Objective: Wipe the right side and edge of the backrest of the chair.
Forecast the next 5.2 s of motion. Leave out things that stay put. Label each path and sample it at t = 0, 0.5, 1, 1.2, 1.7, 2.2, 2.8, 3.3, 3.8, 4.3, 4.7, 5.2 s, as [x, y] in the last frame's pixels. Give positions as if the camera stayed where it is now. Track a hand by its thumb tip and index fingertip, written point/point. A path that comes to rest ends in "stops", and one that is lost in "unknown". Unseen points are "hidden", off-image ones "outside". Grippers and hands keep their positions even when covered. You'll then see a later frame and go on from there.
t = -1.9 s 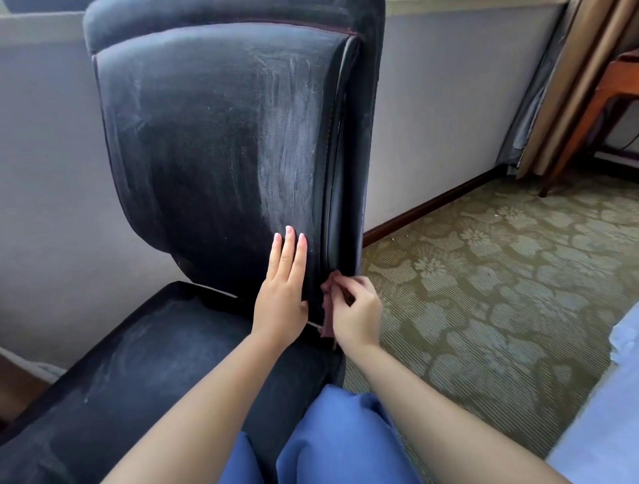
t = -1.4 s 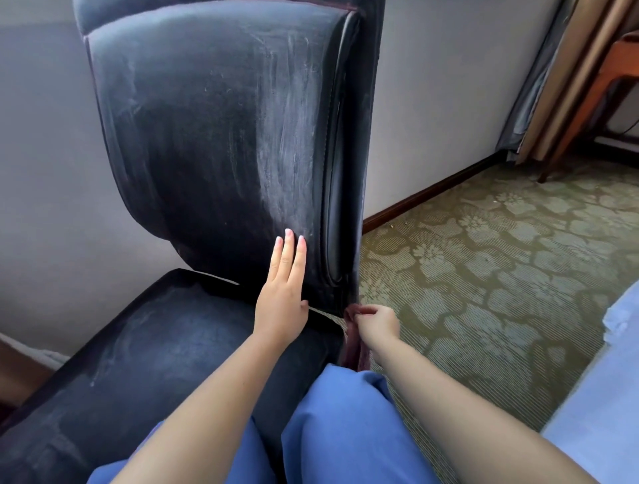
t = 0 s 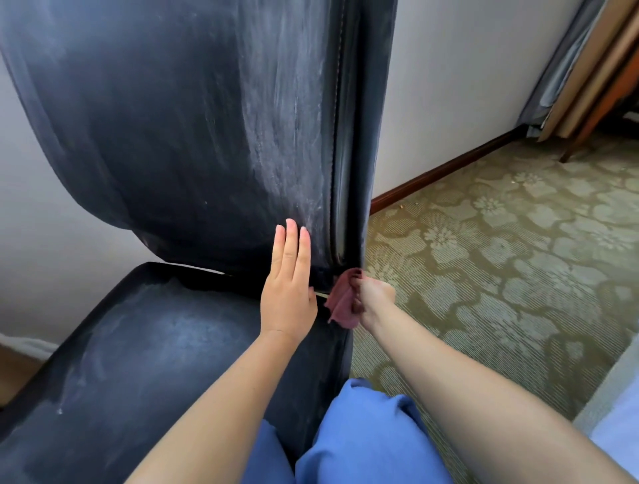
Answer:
pink cleaning cloth: [344, 297] [332, 284] [347, 219] [354, 181] outside [367, 34] [366, 173] [361, 4] outside [339, 153] [346, 96] [346, 123]
left hand: [304, 291]/[301, 228] [296, 300]/[301, 227] [360, 261]/[334, 213] [334, 214]/[348, 213] outside outside [358, 132]/[352, 151] outside outside [309, 158]/[304, 152] [316, 83]/[318, 83] [305, 122]/[311, 126]
right hand: [349, 282]/[350, 275] [344, 260]/[338, 246] [360, 199]/[361, 175] [378, 150]/[377, 115] outside outside [388, 143]/[382, 134] outside outside [333, 171]/[338, 133] [333, 107]/[357, 79] [339, 119]/[364, 98]

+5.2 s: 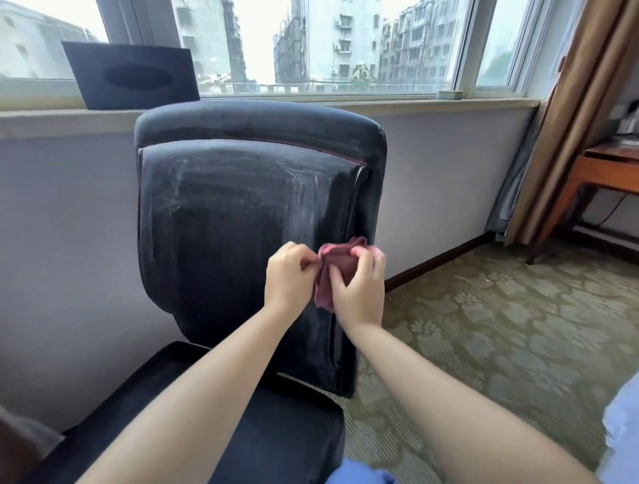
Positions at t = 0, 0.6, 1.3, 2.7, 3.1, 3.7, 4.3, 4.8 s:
pink cleaning cloth: [337, 267] [335, 290] [343, 208] [331, 344] [331, 365] [335, 381] [334, 371] [344, 311]
left hand: [313, 265]/[317, 269] [309, 284]/[314, 287] [315, 214]/[319, 213] [314, 343]/[314, 341] [321, 367]/[318, 366] [328, 377]/[325, 376] [329, 374]/[324, 370] [339, 350]/[336, 329]
right hand: [333, 265]/[348, 253] [327, 292]/[348, 278] [336, 201]/[357, 186] [326, 344]/[340, 324] [330, 367]/[339, 348] [334, 381]/[334, 385] [332, 372]/[328, 361] [349, 315]/[352, 290]

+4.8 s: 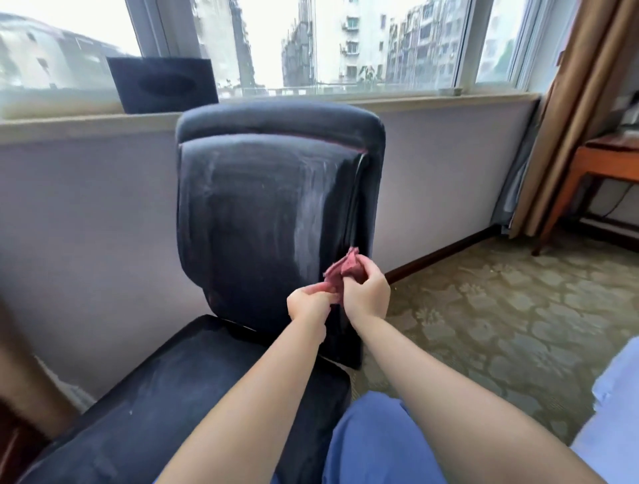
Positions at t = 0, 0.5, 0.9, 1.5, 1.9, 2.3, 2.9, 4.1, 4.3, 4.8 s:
pink cleaning cloth: [343, 271] [364, 176] [364, 181] [354, 171] [350, 173] [337, 163] [327, 161] [326, 156] [314, 156] [334, 161]
left hand: [340, 302]/[337, 286] [309, 221]/[323, 201] [323, 195]/[327, 157] [330, 188]/[327, 146] [329, 187]/[322, 145] [322, 185]/[315, 144] [319, 186]/[309, 145] [321, 199]/[299, 146] stops
right hand: [348, 274]/[350, 254] [363, 194]/[361, 165] [366, 189]/[360, 175] [361, 183]/[358, 159] [361, 189]/[358, 162] [347, 178]/[345, 155] [338, 174]/[337, 154] [338, 173]/[336, 161] [324, 172]/[320, 155] [346, 168]/[343, 156]

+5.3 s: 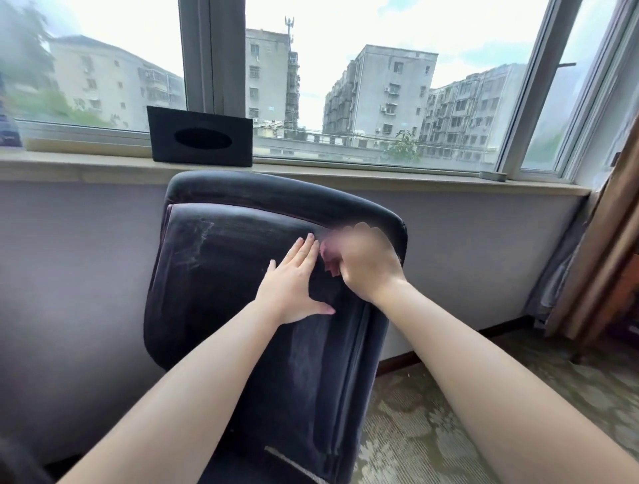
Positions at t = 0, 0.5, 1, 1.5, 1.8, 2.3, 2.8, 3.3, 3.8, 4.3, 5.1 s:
pink cleaning cloth: [332, 251] [360, 287] [336, 266] [359, 279] [360, 277] [299, 244] [375, 288] [327, 260] [297, 250] [347, 274] [278, 239]
left hand: [335, 307]/[315, 236] [351, 323]/[330, 242] [334, 324]/[313, 239] [332, 329]/[315, 242] [342, 324]/[314, 241] [321, 319]/[303, 250] [329, 298]/[313, 246] [303, 268]/[295, 240] [286, 274]/[285, 257] [308, 261]/[291, 235] [277, 256]/[266, 235]
right hand: [351, 266]/[349, 255] [367, 287]/[381, 275] [341, 255]/[335, 233] [369, 277]/[370, 262] [367, 277]/[365, 256] [299, 239]/[292, 215] [382, 284]/[379, 270] [327, 248]/[318, 224] [291, 241]/[287, 210] [356, 272]/[354, 258] [278, 228]/[270, 206]

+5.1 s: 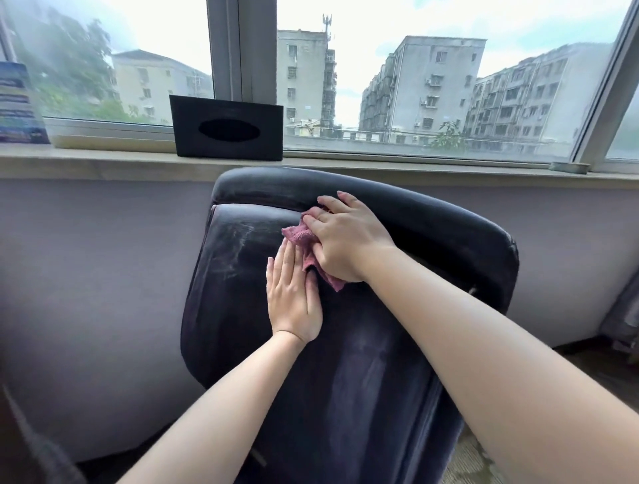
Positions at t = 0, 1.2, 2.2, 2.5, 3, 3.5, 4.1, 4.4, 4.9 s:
pink cleaning cloth: [308, 245] [405, 298] [281, 236] [266, 232] [247, 229] [221, 224] [197, 223] [230, 225] [327, 254]
left hand: [306, 268]/[294, 240] [350, 268]/[333, 240] [252, 236]/[244, 213] [238, 233]/[233, 214] [220, 234]/[215, 216] [202, 230]/[200, 211] [188, 237]/[190, 215] [219, 246]/[215, 220] [289, 273]/[281, 241]
right hand: [308, 232]/[299, 205] [408, 281]/[396, 234] [280, 221]/[276, 198] [267, 218]/[265, 201] [247, 213]/[252, 205] [220, 208]/[225, 200] [194, 213]/[201, 207] [229, 213]/[237, 208] [331, 241]/[328, 228]

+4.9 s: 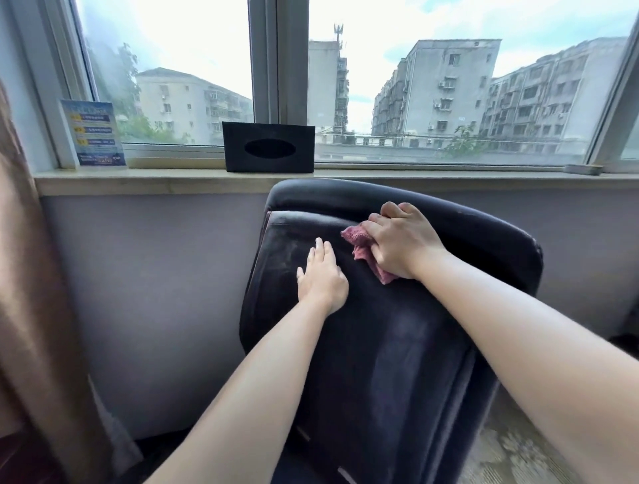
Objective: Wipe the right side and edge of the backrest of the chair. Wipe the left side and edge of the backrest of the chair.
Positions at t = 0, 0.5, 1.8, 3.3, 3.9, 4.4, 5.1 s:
pink cleaning cloth: [363, 248] [443, 289] [270, 232] [263, 431] outside outside outside
black leather office chair: [369, 349] [369, 349] [369, 349] [369, 349] [369, 349] [308, 441] [269, 450]
left hand: [332, 265]/[324, 240] [382, 280]/[377, 251] [256, 249]/[255, 230] [198, 392]/[211, 346] outside outside outside
right hand: [367, 238]/[363, 228] [450, 284]/[450, 266] [268, 218]/[265, 206] [264, 409]/[264, 397] outside outside outside

